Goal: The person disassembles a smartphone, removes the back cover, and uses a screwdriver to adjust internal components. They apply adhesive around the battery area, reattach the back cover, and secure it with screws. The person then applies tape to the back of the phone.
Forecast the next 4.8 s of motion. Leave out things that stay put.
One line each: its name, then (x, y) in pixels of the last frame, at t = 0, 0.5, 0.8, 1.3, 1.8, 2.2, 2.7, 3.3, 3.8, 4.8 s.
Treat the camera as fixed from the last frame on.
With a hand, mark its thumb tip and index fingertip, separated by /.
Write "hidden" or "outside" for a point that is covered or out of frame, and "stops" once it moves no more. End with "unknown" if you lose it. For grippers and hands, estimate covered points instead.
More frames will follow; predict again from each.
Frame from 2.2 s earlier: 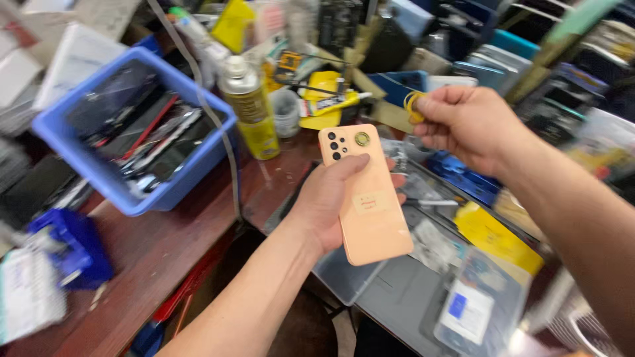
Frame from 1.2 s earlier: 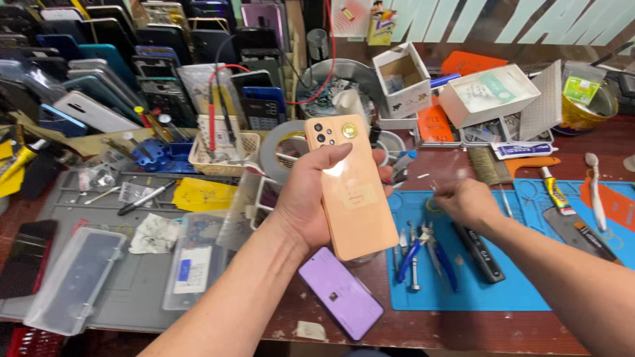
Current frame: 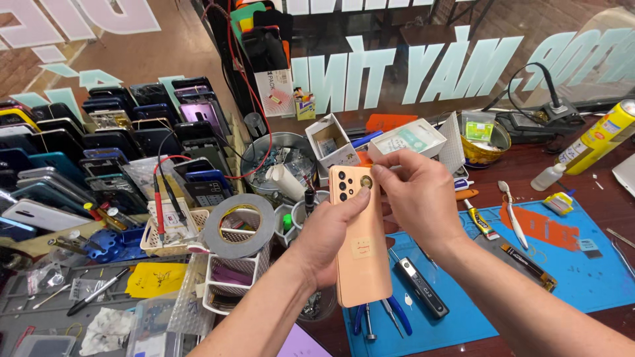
peach smartphone: (359, 236) (302, 180) (345, 208) (362, 237) (332, 247) (329, 259) (358, 254) (332, 196) (354, 257) (315, 261)
yellow rubber band: (375, 178) (327, 182) (363, 225) (374, 253) (346, 266) (343, 273) (359, 280) (338, 205) (364, 280) (330, 277)
yellow rubber band: hidden hidden hidden hidden hidden (366, 230) (356, 188) (332, 234) (342, 282) (308, 283)
left hand: (362, 188)/(387, 197) (273, 144)/(312, 147) (338, 159)/(355, 165) (345, 183)/(363, 183) (310, 210)/(324, 203) (310, 224)/(321, 214) (360, 215)/(360, 196) (304, 172)/(319, 167) (333, 187)/(350, 191) (289, 220)/(301, 216)
right hand: (377, 167)/(375, 170) (353, 274)/(346, 245) (374, 223)/(364, 219) (381, 196)/(372, 201) (381, 245)/(377, 234) (371, 232)/(374, 228) (363, 185)/(362, 191) (366, 272)/(347, 258) (370, 219)/(366, 196) (380, 257)/(380, 249)

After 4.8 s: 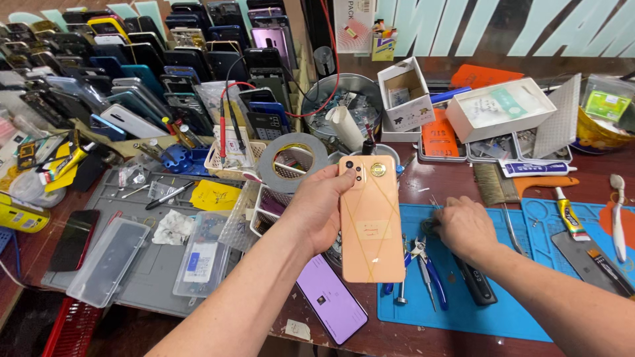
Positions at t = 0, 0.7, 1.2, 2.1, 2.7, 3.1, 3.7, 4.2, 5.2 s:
peach smartphone: (371, 218) (417, 204) (397, 137) (405, 167) (367, 189) (371, 190) (413, 181) (409, 163) (379, 151)
yellow rubber band: (384, 238) (411, 233) hidden hidden hidden hidden hidden hidden hidden
yellow rubber band: (359, 238) (383, 230) hidden hidden hidden hidden hidden hidden hidden
yellow rubber band: hidden (441, 125) (420, 121) (416, 137) hidden hidden hidden hidden hidden
yellow rubber band: hidden hidden hidden hidden hidden (426, 217) (468, 95) (439, 104) hidden
left hand: (352, 170)/(365, 169) (434, 170)/(415, 114) (376, 93)/(397, 91) (349, 108)/(373, 114) (351, 154)/(375, 158) (361, 148)/(393, 159) (426, 139)/(452, 160) (414, 104)/(448, 117) (345, 148)/(375, 146)
right hand: (439, 231)/(441, 223) (461, 129)/(455, 134) (454, 206)/(450, 204) (447, 194)/(432, 171) (430, 223)/(429, 210) (432, 215)/(431, 213) (477, 94)/(476, 96) (443, 103)/(441, 103) (433, 237)/(433, 228)

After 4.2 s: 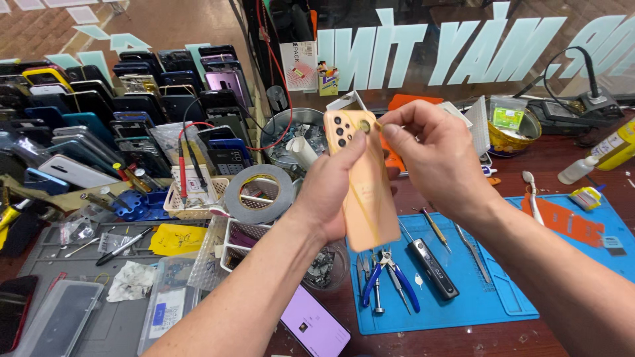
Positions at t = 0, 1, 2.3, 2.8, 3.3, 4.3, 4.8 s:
peach smartphone: (362, 179) (336, 173) (339, 166) (346, 169) (347, 182) (304, 126) (345, 171)
yellow rubber band: hidden hidden (368, 134) (396, 137) (422, 140) (319, 192) hidden
left hand: (359, 130)/(387, 139) (305, 174)/(331, 169) (318, 152)/(341, 152) (320, 152)/(338, 148) (337, 139)/(365, 145) (280, 82)/(308, 83) (331, 132)/(352, 137)
right hand: (381, 128)/(380, 128) (394, 245)/(392, 238) (361, 167)/(366, 145) (375, 167)/(376, 152) (434, 137)/(430, 133) (338, 218)/(335, 197) (446, 229)/(445, 222)

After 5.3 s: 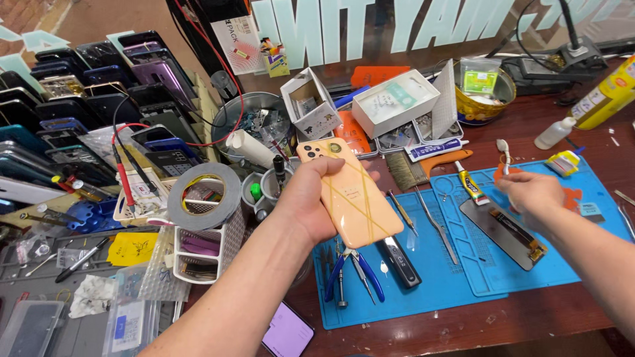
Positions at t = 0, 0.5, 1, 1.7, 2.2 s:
peach smartphone: (349, 192) (342, 202) (365, 194) (367, 224) (348, 233)
yellow rubber band: hidden hidden (427, 138) (396, 137) (384, 147)
left hand: (340, 165)/(361, 160) (332, 175)/(347, 174) (362, 156)/(375, 157) (376, 188)/(379, 150) (357, 197)/(373, 174)
right hand: (493, 180)/(496, 177) (486, 155)/(494, 162) (432, 123)/(431, 126) (396, 128)/(395, 140) (391, 145)/(382, 156)

